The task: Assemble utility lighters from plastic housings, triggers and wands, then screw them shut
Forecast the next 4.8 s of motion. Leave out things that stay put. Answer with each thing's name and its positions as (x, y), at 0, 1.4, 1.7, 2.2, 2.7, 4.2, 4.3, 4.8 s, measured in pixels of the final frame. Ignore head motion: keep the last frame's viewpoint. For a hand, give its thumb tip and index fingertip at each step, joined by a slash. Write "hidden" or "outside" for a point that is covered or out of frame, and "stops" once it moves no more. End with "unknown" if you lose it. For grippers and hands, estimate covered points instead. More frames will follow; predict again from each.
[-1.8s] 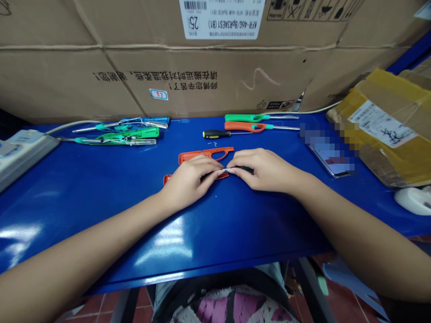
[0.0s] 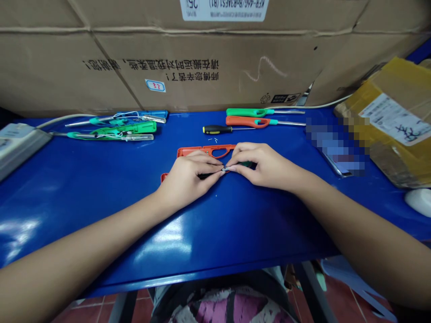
open orange lighter body with teal trigger and metal wand: (221, 171) (211, 174) (209, 174) (212, 184) (212, 182) (214, 181) stops
left hand: (225, 174)/(229, 173) (210, 163)/(215, 155) (211, 178)/(216, 168) (207, 188)/(216, 181) (207, 191)/(212, 189) (211, 187)/(217, 175) (211, 188)/(218, 175) (211, 190)/(217, 171)
right hand: (231, 169)/(227, 172) (227, 171)/(225, 172) (223, 172)/(227, 176) (224, 186)/(227, 186) (220, 188)/(225, 188) (233, 178)/(236, 177) (233, 178)/(237, 179) (228, 174)/(230, 178)

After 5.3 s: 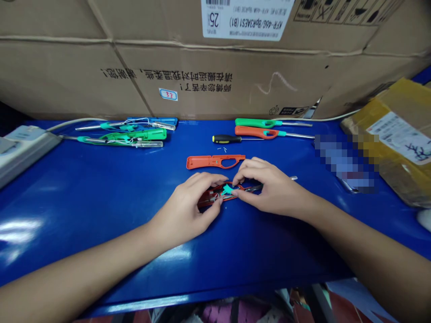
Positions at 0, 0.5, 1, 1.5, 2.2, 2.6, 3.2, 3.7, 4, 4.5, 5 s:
left hand: (220, 200)/(229, 184) (221, 201)/(230, 185) (221, 201)/(230, 186) (223, 201)/(231, 187) (222, 201)/(231, 193) (222, 201)/(232, 188) (221, 200)/(231, 187) (222, 200)/(229, 188) (223, 200)/(227, 189) (223, 200)/(223, 194) (222, 200)/(223, 191)
right hand: (235, 190)/(235, 189) (240, 190)/(240, 195) (244, 187)/(243, 193) (237, 192)/(237, 196) (239, 196)/(243, 201) (238, 195)/(240, 197) (241, 191)/(242, 198) stops

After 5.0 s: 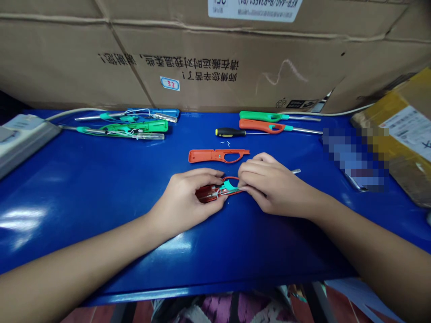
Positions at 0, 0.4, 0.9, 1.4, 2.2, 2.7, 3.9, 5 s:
left hand: (224, 195)/(226, 186) (218, 188)/(225, 185) (216, 192)/(225, 187) (218, 191)/(226, 186) (219, 189)/(226, 186) (218, 190)/(225, 188) (218, 191)/(224, 186) (220, 186)/(231, 184)
right hand: (244, 185)/(245, 192) (249, 182)/(245, 192) (250, 183)/(246, 193) (251, 183)/(246, 194) (249, 182)/(245, 192) (252, 182)/(245, 193) (240, 189)/(239, 196) (245, 192)/(248, 197)

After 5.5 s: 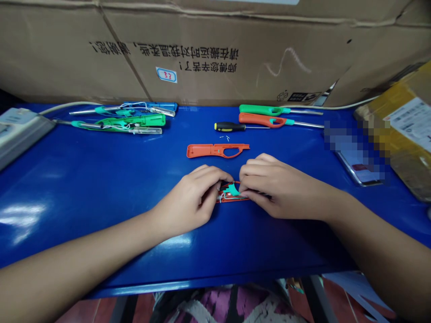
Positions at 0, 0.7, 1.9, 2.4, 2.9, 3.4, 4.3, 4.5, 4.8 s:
left hand: (221, 186)/(236, 185) (229, 202)/(238, 188) (228, 199)/(235, 186) (222, 191)/(229, 190) (222, 186)/(230, 186) (224, 186)/(229, 189) (222, 193)/(229, 193) stops
right hand: (243, 193)/(247, 199) (247, 193)/(252, 199) (250, 193)/(253, 202) (247, 194)/(252, 199) (247, 193)/(251, 198) (239, 190)/(242, 187) (238, 190)/(239, 191) stops

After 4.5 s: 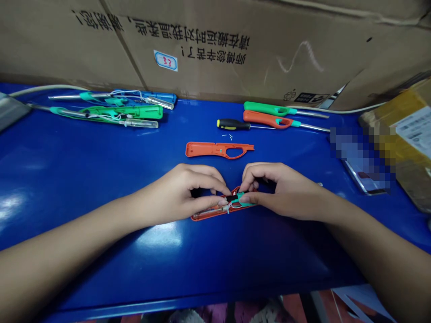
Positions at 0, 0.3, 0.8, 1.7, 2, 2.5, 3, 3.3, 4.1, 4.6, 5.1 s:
left hand: (225, 203)/(234, 201) (226, 201)/(235, 201) (228, 199)/(237, 198) (231, 194)/(235, 197) (232, 193)/(235, 197) (227, 199)/(237, 199) (227, 196)/(240, 197) (226, 197)/(239, 198) (228, 198)/(238, 197) (230, 197)/(239, 197) (232, 211)/(239, 196)

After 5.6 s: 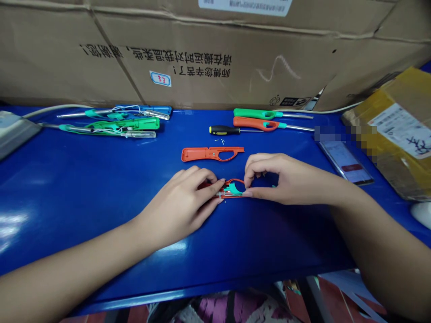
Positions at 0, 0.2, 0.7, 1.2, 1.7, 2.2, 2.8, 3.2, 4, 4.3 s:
open orange lighter body with teal trigger and metal wand: (232, 189) (230, 187) (229, 184) (226, 181) (228, 178) (228, 178) (228, 177) stops
left hand: (219, 199)/(228, 185) (218, 197)/(228, 182) (217, 194)/(234, 177) (214, 192)/(234, 183) (214, 192)/(230, 185) (214, 191)/(226, 185) (213, 193)/(229, 185) (209, 191)/(227, 179) (209, 185)/(223, 168) (208, 187)/(228, 172)
right hand: (245, 192)/(248, 190) (242, 191)/(244, 192) (238, 183)/(242, 182) (238, 182)/(239, 183) (244, 179)/(246, 181) (246, 178)/(245, 180) (237, 178)/(240, 182) (234, 179)/(237, 183) (254, 174)/(258, 174) (255, 175)/(257, 178)

